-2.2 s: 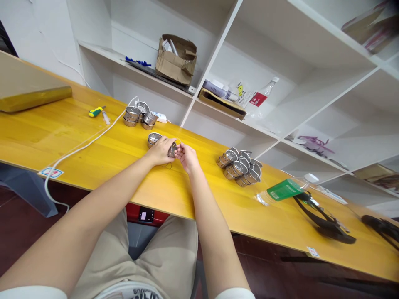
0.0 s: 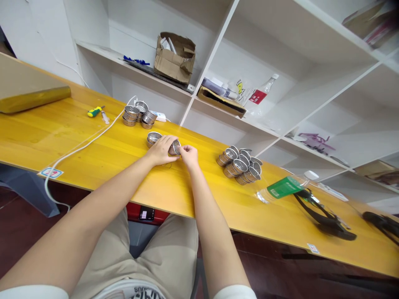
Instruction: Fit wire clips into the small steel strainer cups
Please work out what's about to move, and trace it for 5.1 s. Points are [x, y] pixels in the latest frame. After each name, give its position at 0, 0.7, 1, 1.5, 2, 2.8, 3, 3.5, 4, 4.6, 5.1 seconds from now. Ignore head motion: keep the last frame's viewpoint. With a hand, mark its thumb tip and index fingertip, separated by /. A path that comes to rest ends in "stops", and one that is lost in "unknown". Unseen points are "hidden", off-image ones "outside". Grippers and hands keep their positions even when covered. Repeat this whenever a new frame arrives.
small steel strainer cup: [175, 148] [187, 152] [191, 154] stops
small steel strainer cup: [154, 138] [154, 138] [157, 138] [157, 139] [157, 139] [160, 137] [162, 138] [167, 144] [169, 147] stops
thin wire clip: hidden [164, 160] [164, 160] [164, 160] [164, 160] [170, 157] [176, 154] [182, 147] [176, 149] stops
left hand: [178, 157]/[179, 140] [166, 142]/[163, 147] [163, 139]/[160, 131] [162, 144]/[156, 132] [162, 143]/[156, 132] [163, 143]/[159, 129] [165, 144]/[162, 129] [170, 152]/[169, 135] [173, 155]/[173, 139] [173, 154]/[176, 142] [174, 154]/[176, 143]
right hand: [177, 146]/[180, 151] [192, 153]/[194, 153] [196, 155]/[198, 155] [188, 148]/[191, 145] [176, 152]/[175, 153] [173, 152]/[172, 155] [177, 146]/[177, 147] [183, 140]/[186, 143] [178, 143]/[181, 144] [178, 145]/[179, 147] [177, 147]/[179, 148]

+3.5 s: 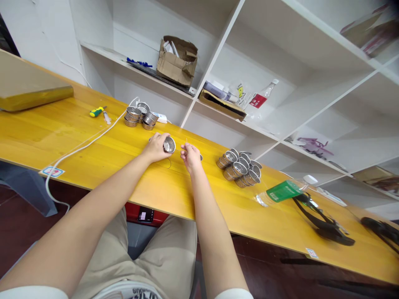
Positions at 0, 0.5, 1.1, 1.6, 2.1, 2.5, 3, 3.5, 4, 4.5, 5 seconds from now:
small steel strainer cup: [168, 145] [170, 148] [172, 150] [172, 150] [172, 148] [195, 144] [198, 153] [197, 154] [197, 153] [197, 152] [203, 155]
left hand: [170, 153]/[170, 136] [173, 156]/[175, 141] [174, 155]/[177, 143] [174, 155]/[177, 144] [175, 153]/[177, 140] [174, 148]/[172, 134] [169, 144]/[168, 135] [167, 142]/[164, 132] [166, 142]/[161, 133] [165, 145]/[161, 135] [163, 145]/[160, 136]
right hand: [184, 142]/[187, 145] [179, 144]/[182, 146] [179, 146]/[180, 148] [178, 148]/[180, 149] [175, 147]/[180, 149] [198, 148]/[198, 148] [202, 156]/[201, 156] [202, 154]/[201, 155] [194, 148]/[203, 145] [190, 152]/[198, 147] [197, 155]/[205, 153]

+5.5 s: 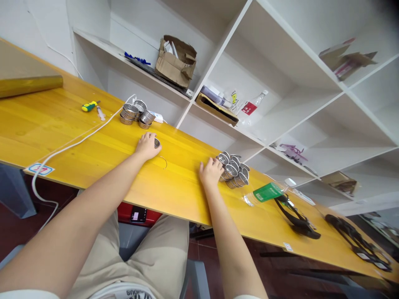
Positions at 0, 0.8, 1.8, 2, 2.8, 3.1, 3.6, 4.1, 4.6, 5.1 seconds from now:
small steel strainer cup: [202, 164] [209, 170] stops
small steel strainer cup: [203, 160] [213, 166] stops
small steel strainer cup: [156, 144] [153, 144] [158, 143] [159, 144] [167, 148] [168, 150] [167, 151] [168, 151] [170, 150] [174, 153]
thin wire clip: [165, 163] [165, 163] [165, 163] [165, 162] [177, 150] [183, 151] [180, 155] [175, 164] [177, 156] [174, 152]
left hand: [160, 146]/[157, 137] [160, 148]/[156, 137] [160, 149]/[156, 136] [160, 149]/[157, 137] [165, 154]/[164, 137] [167, 156]/[165, 140] [167, 157]/[165, 142] [167, 157]/[165, 142] [168, 157]/[166, 140] [170, 159]/[169, 140]
right hand: [202, 162]/[209, 158] [214, 168]/[213, 167] [172, 158]/[177, 163] [164, 159]/[166, 162] [178, 146]/[175, 147] [187, 147]/[184, 150] [183, 155]/[180, 156] [176, 165]/[178, 161] [174, 151]/[177, 154] [177, 143]/[176, 148]

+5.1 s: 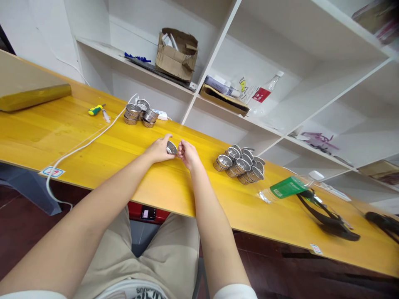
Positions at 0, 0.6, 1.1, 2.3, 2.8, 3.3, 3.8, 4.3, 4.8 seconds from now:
small steel strainer cup: [171, 149] [173, 151] [174, 152] [177, 147] [210, 144] [225, 157] stops
left hand: [175, 156]/[173, 137] [176, 160]/[177, 142] [176, 161]/[178, 148] [180, 155]/[178, 138] [175, 144]/[171, 138] [175, 147]/[172, 142] stops
right hand: [181, 139]/[181, 144] [178, 142]/[180, 149] [176, 145]/[180, 150] [178, 145]/[186, 149] [213, 145]/[217, 147] [231, 157]/[232, 158] [232, 157]/[234, 161] [222, 160]/[227, 159] [224, 160]/[233, 158]

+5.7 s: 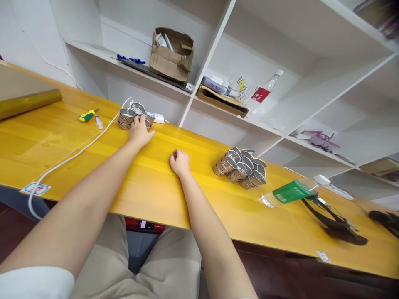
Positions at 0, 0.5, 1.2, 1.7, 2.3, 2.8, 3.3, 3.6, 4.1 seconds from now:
small steel strainer cup: [148, 119] [151, 118] [173, 148] [176, 152] [168, 148] [169, 155] stops
small steel strainer cup: hidden hidden hidden [160, 151] [156, 149] [152, 147] hidden hidden hidden
small steel strainer cup: hidden hidden hidden [160, 148] [156, 146] [152, 145] hidden hidden hidden
left hand: [154, 131]/[147, 116] [155, 129]/[149, 116] [173, 159]/[172, 142] [166, 152]/[163, 143] [171, 154]/[170, 136] [171, 160]/[177, 145] [169, 155]/[174, 142] [171, 158]/[175, 143] [171, 160]/[173, 149]
right hand: [173, 155]/[172, 153] [173, 154]/[173, 152] [165, 152]/[174, 149] [170, 155]/[179, 154] [163, 153]/[168, 153] [176, 148]/[178, 148] [166, 151]/[170, 158] [167, 150]/[174, 158] [169, 148]/[176, 157]

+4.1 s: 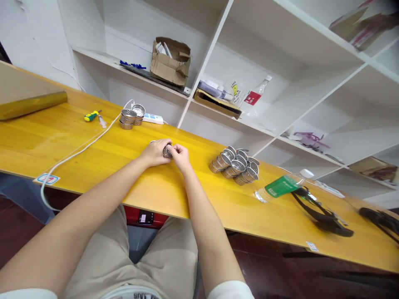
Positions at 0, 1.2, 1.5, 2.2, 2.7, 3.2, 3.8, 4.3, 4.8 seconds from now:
small steel strainer cup: hidden [158, 140] [157, 147] [161, 148] [160, 143] [168, 150] [169, 151] [169, 151] [165, 145]
small steel strainer cup: hidden [159, 136] [144, 138] [143, 141] stops
left hand: [170, 157]/[171, 147] [162, 143]/[159, 133] [150, 142]/[143, 132] [164, 153]/[160, 151] [164, 148]/[161, 146] [169, 153]/[172, 148] [169, 156]/[175, 142] [168, 157]/[176, 143] [168, 151]/[167, 135]
right hand: [168, 145]/[175, 154] [186, 145]/[184, 149] [186, 147]/[183, 150] [182, 157]/[182, 157] [184, 153]/[184, 154] [167, 151]/[168, 155] [169, 145]/[173, 159] [168, 145]/[174, 159] [192, 134]/[188, 150]

